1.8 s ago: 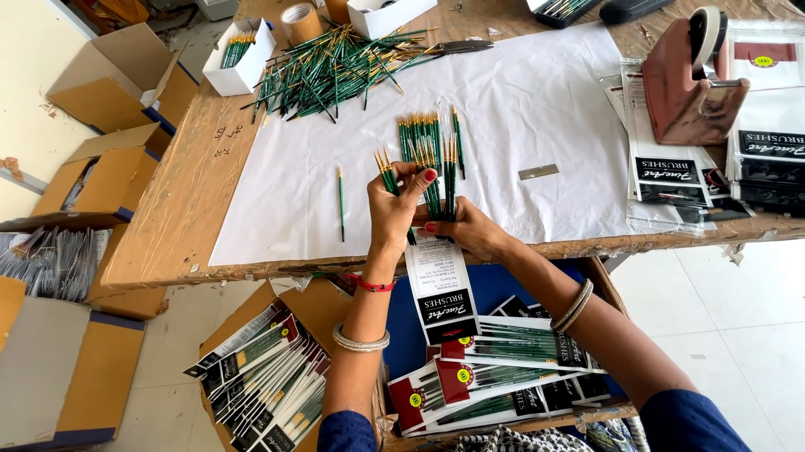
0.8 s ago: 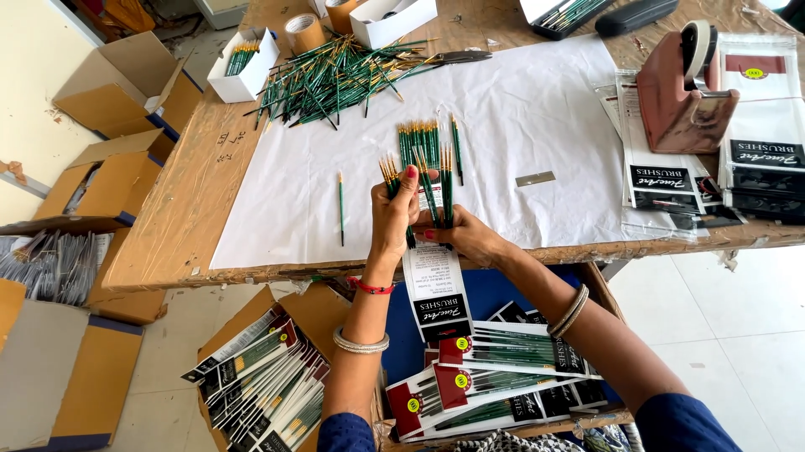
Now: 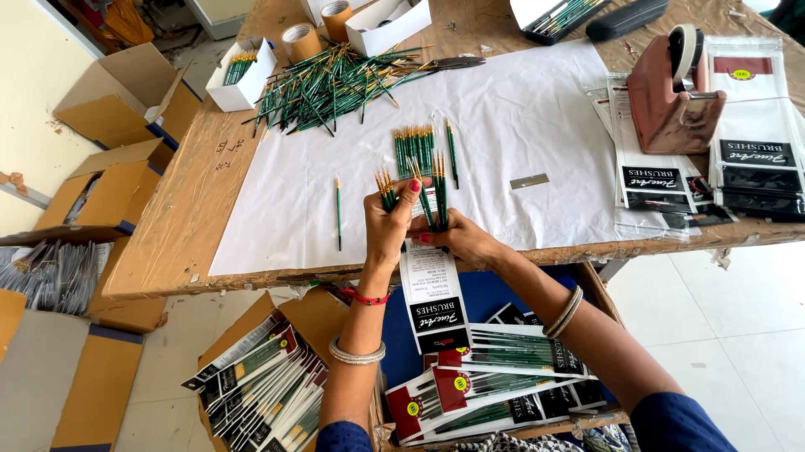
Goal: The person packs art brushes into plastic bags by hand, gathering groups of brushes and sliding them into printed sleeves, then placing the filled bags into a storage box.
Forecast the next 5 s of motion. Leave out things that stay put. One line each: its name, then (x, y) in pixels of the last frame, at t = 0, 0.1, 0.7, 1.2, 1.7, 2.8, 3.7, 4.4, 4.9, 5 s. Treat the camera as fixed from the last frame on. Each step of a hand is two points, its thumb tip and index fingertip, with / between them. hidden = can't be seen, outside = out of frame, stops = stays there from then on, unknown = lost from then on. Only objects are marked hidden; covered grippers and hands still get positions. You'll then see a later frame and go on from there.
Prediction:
bunch of green brushes: (405, 203) (405, 204) (406, 206) (424, 257) (320, 163) (400, 207) (396, 199) (383, 210) (514, 176) (501, 175)
left hand: (415, 183)/(427, 184) (415, 184)/(426, 184) (415, 186)/(422, 183) (452, 258)/(453, 244) (352, 141)/(360, 132) (406, 180)/(417, 180) (415, 181)/(419, 189) (384, 187)/(385, 211) (397, 200)/(431, 221) (406, 202)/(433, 220)
right hand: (418, 240)/(405, 232) (419, 239)/(406, 233) (419, 242)/(404, 233) (421, 244)/(408, 241) (422, 244)/(400, 231) (414, 242)/(400, 234) (413, 255)/(399, 230) (408, 252)/(394, 231) (500, 148)/(499, 187) (487, 150)/(494, 188)

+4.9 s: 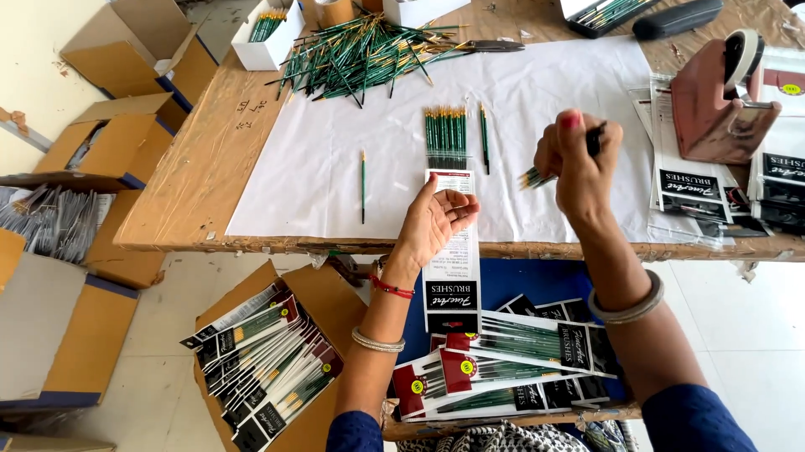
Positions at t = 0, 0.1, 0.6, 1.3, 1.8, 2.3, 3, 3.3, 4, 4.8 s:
bunch of green brushes: (563, 158) (544, 158) (450, 184) (526, 254) (642, 313) (529, 261) hidden hidden hidden hidden
printed plastic brush sleeve: (452, 254) (452, 254) (451, 255) (485, 286) (503, 281) (472, 257) (526, 296) (535, 319) (543, 357) (585, 370)
left hand: (428, 176)/(461, 200) (437, 178)/(462, 200) (412, 195)/(429, 216) (503, 303)/(498, 273) (509, 306)/(519, 290) (505, 292)/(502, 280) (533, 321)/(491, 250) (520, 299)/(516, 269) (531, 311)/(535, 282) (549, 343)/(544, 310)
right hand: (555, 126)/(543, 169) (533, 129)/(534, 171) (447, 203)/(474, 198) (499, 262)/(496, 260) (585, 279)/(566, 295) (507, 262)/(503, 241) (527, 339)/(524, 331) (540, 346)/(533, 338) (546, 298)/(536, 269) (700, 274)/(694, 264)

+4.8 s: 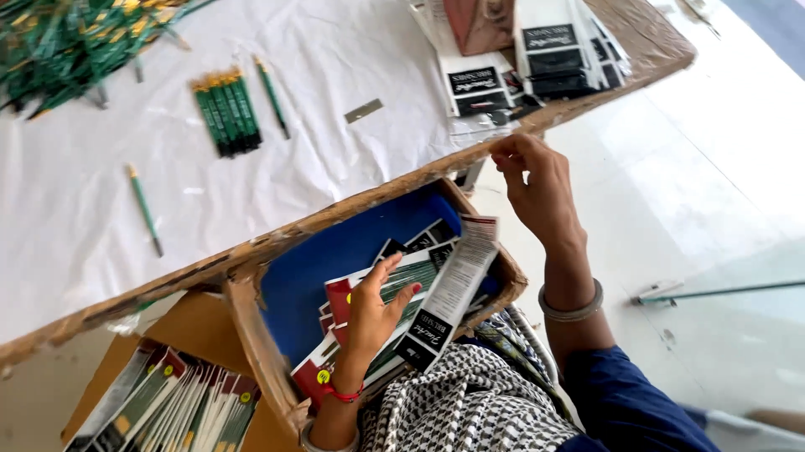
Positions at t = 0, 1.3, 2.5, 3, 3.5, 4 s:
printed plastic brush sleeve: (453, 291) (401, 295) (387, 298) (398, 306) (389, 278) (397, 288)
left hand: (414, 285)/(398, 255) (365, 265)/(368, 249) (330, 275)/(310, 244) (316, 314)/(319, 304) (315, 304)/(314, 301) (145, 257)/(140, 260)
right hand: (499, 160)/(491, 153) (421, 222)/(405, 203) (407, 234)/(385, 220) (391, 258)/(391, 259) (393, 266)/(379, 241) (367, 184)/(352, 194)

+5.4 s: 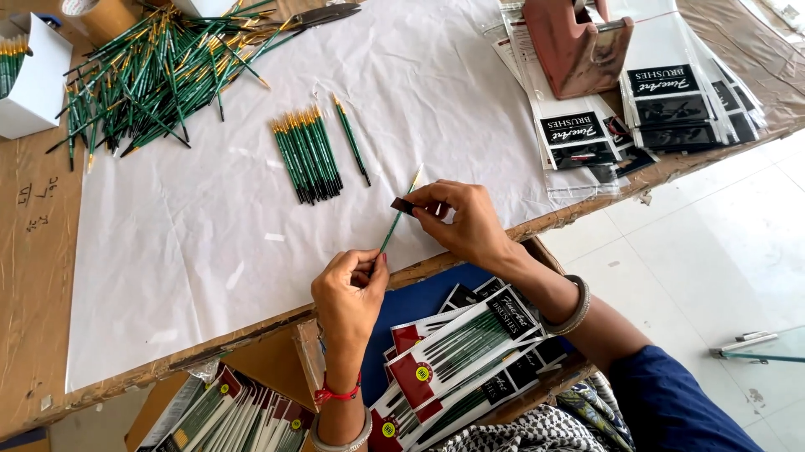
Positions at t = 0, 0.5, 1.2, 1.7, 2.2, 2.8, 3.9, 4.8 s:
single green brush: (400, 213) (399, 214) (392, 216) (390, 218) (388, 283) (337, 106) hidden hidden
small metal blade: (405, 206) (398, 210) (398, 213) (460, 147) (465, 135) stops
bunch of green brushes: (318, 153) (318, 153) (318, 153) (318, 153) (318, 153) (318, 153) (395, 186) (381, 191)
left hand: (382, 257)/(378, 255) (381, 257)/(378, 254) (380, 258)/(376, 256) (378, 260)/(374, 256) (341, 322)/(340, 314) (238, 238)/(251, 233) (245, 221)/(268, 217) (418, 228)/(419, 209)
right hand: (417, 212)/(408, 194) (412, 215)/(402, 204) (408, 218)/(398, 208) (453, 160)/(453, 132) (467, 101)/(468, 63) (346, 118)/(364, 127) (375, 207)/(368, 205) (394, 244)/(387, 218)

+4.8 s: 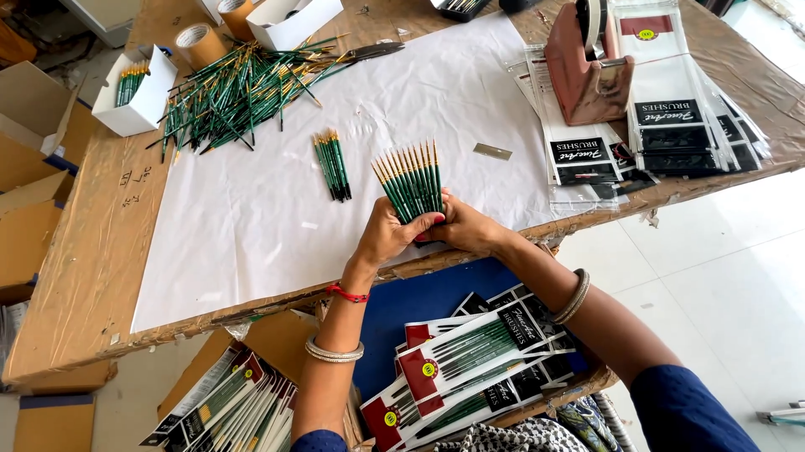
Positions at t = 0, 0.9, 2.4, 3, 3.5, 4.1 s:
left hand: (439, 216)/(442, 199) (425, 208)/(426, 199) (349, 157)/(373, 156) (335, 146)/(344, 145) (356, 125)/(384, 121) (436, 174)/(439, 170)
right hand: (419, 234)/(415, 211) (412, 236)/(408, 234) (416, 240)/(399, 232) (421, 235)/(402, 225) stops

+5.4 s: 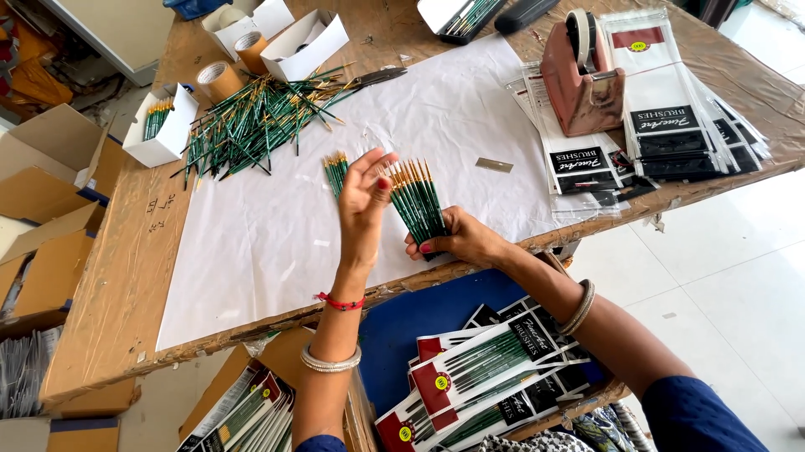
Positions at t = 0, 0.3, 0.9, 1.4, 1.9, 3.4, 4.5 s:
bunch of green brushes: (418, 206) (416, 206) (413, 207) (407, 201) (369, 220) (224, 234) (211, 264)
smaller bunch of green brushes: (336, 176) (336, 176) (336, 176) (336, 176) (336, 176) (387, 166) (400, 186)
left hand: (400, 184)/(393, 161) (389, 192)/(390, 188) (402, 186)/(409, 192) (418, 187)/(421, 189) (396, 207)/(403, 226) (235, 239)/(206, 224) (433, 216)/(431, 195)
right hand: (421, 250)/(408, 242) (421, 246)/(407, 236) (422, 246)/(406, 235) (426, 246)/(409, 237) (424, 259)/(402, 230) (402, 191)/(391, 186) (413, 234)/(405, 229)

